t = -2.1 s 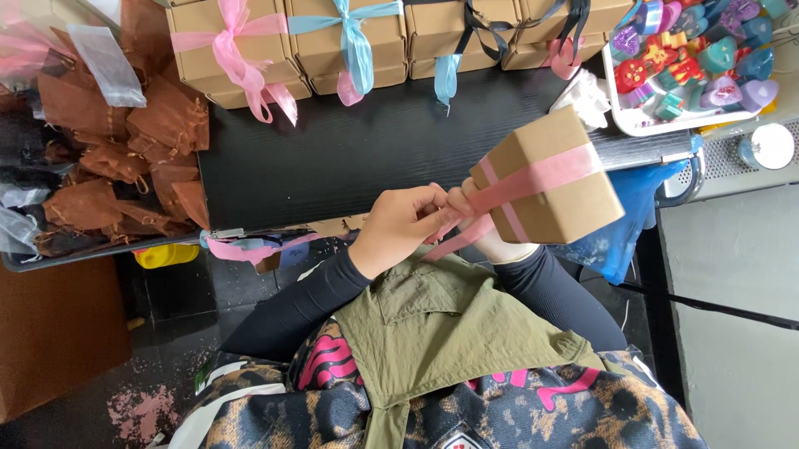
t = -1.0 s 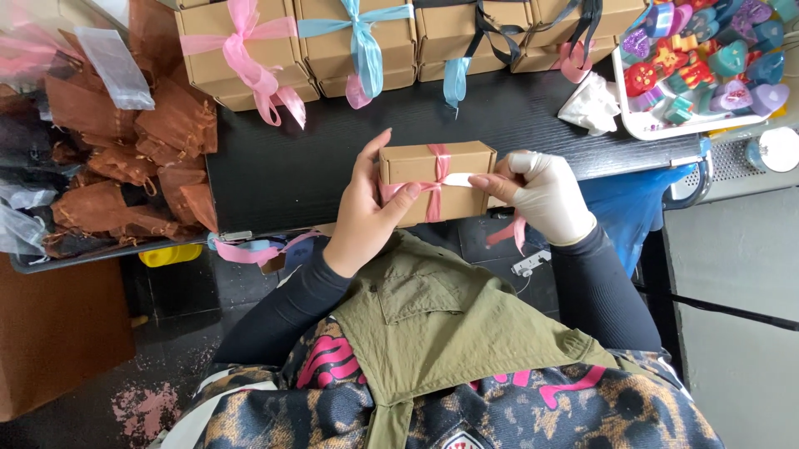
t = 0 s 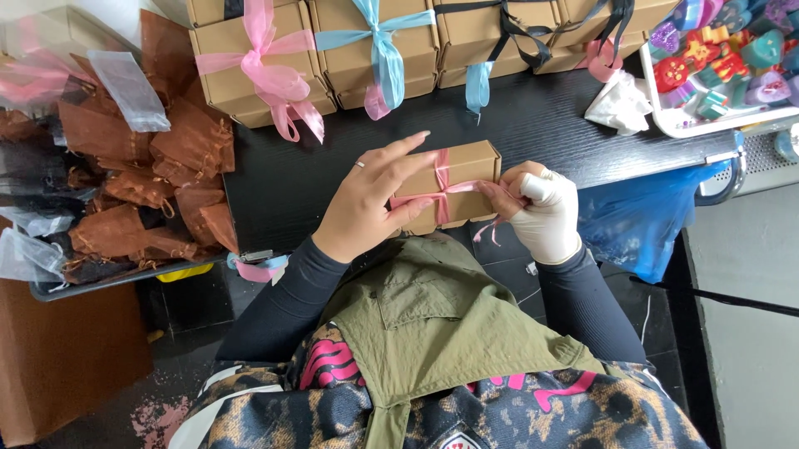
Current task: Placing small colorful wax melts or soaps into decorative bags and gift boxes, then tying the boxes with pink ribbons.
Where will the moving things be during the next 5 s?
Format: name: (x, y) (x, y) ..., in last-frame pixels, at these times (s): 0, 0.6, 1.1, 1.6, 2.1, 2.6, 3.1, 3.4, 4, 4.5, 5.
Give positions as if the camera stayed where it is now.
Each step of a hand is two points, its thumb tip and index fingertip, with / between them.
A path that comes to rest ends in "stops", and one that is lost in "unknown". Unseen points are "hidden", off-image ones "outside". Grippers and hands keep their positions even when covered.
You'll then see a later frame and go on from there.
small brown cardboard gift box: (443, 187) (451, 187) (443, 182) (435, 184) (441, 193) (445, 192) (446, 194) (451, 193) (450, 185) (450, 182) (461, 193)
pink satin ribbon: (443, 192) (451, 178) (471, 187) (437, 184) (429, 180) (441, 182) (445, 175) (459, 173) (445, 156) (457, 171) (466, 187)
left hand: (430, 201)/(427, 157) (455, 204)/(450, 153) (457, 199)/(454, 171) (383, 146)/(385, 126) (326, 120)/(277, 106) (435, 188)/(425, 181) (456, 185)/(447, 158) (452, 178)/(447, 135) (450, 166)/(439, 120) (445, 159)/(432, 111) (468, 204)/(485, 119)
right hand: (483, 191)/(514, 206) (495, 166)/(507, 185) (476, 161)/(475, 176) (479, 167)/(479, 192) (485, 171)/(499, 202) (487, 173)/(493, 200) (468, 188)/(470, 191) (517, 129)/(537, 106) (453, 192)/(456, 166) (554, 294)/(561, 278) (489, 201)/(497, 200)

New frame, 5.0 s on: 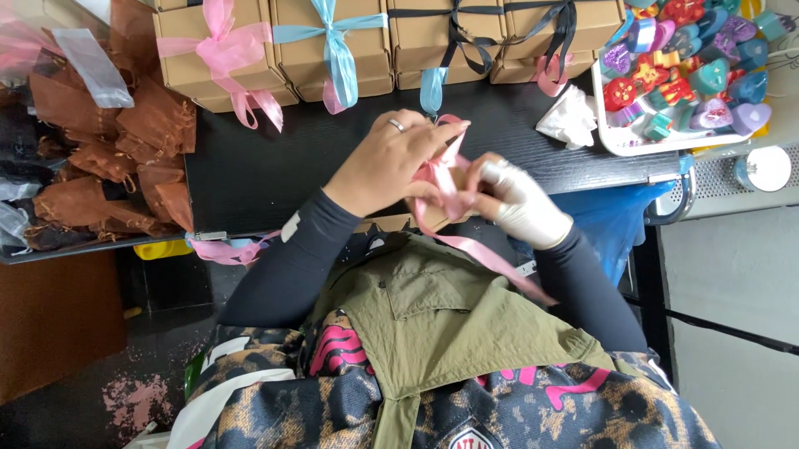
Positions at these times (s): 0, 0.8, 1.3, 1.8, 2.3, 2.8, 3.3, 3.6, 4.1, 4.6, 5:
small brown cardboard gift box: (437, 190) (418, 178) (424, 180) (422, 183) (421, 184) (426, 182) (424, 183) (426, 182) (422, 184) stops
pink satin ribbon: (442, 183) (423, 181) (426, 179) (422, 183) (424, 179) (425, 185) (434, 189) (430, 187) (427, 181) (433, 185) (434, 192)
left hand: (444, 200)/(460, 117) (391, 197)/(370, 204) (376, 191)/(366, 200) (376, 221)/(379, 238) (425, 178)/(441, 149) (421, 179)/(401, 175) (425, 183)/(428, 161) (441, 188)/(422, 115) (425, 178)/(428, 167) (438, 180)/(437, 145) (429, 198)/(436, 142)
right hand: (464, 198)/(473, 198) (453, 169)/(459, 151) (473, 193)/(438, 176) (463, 190)/(431, 175) (467, 185)/(430, 178) (461, 166)/(451, 154) (493, 163)/(488, 178) (435, 174)/(435, 187) (453, 189)/(461, 188) (448, 181)/(462, 154) (477, 173)/(489, 174)

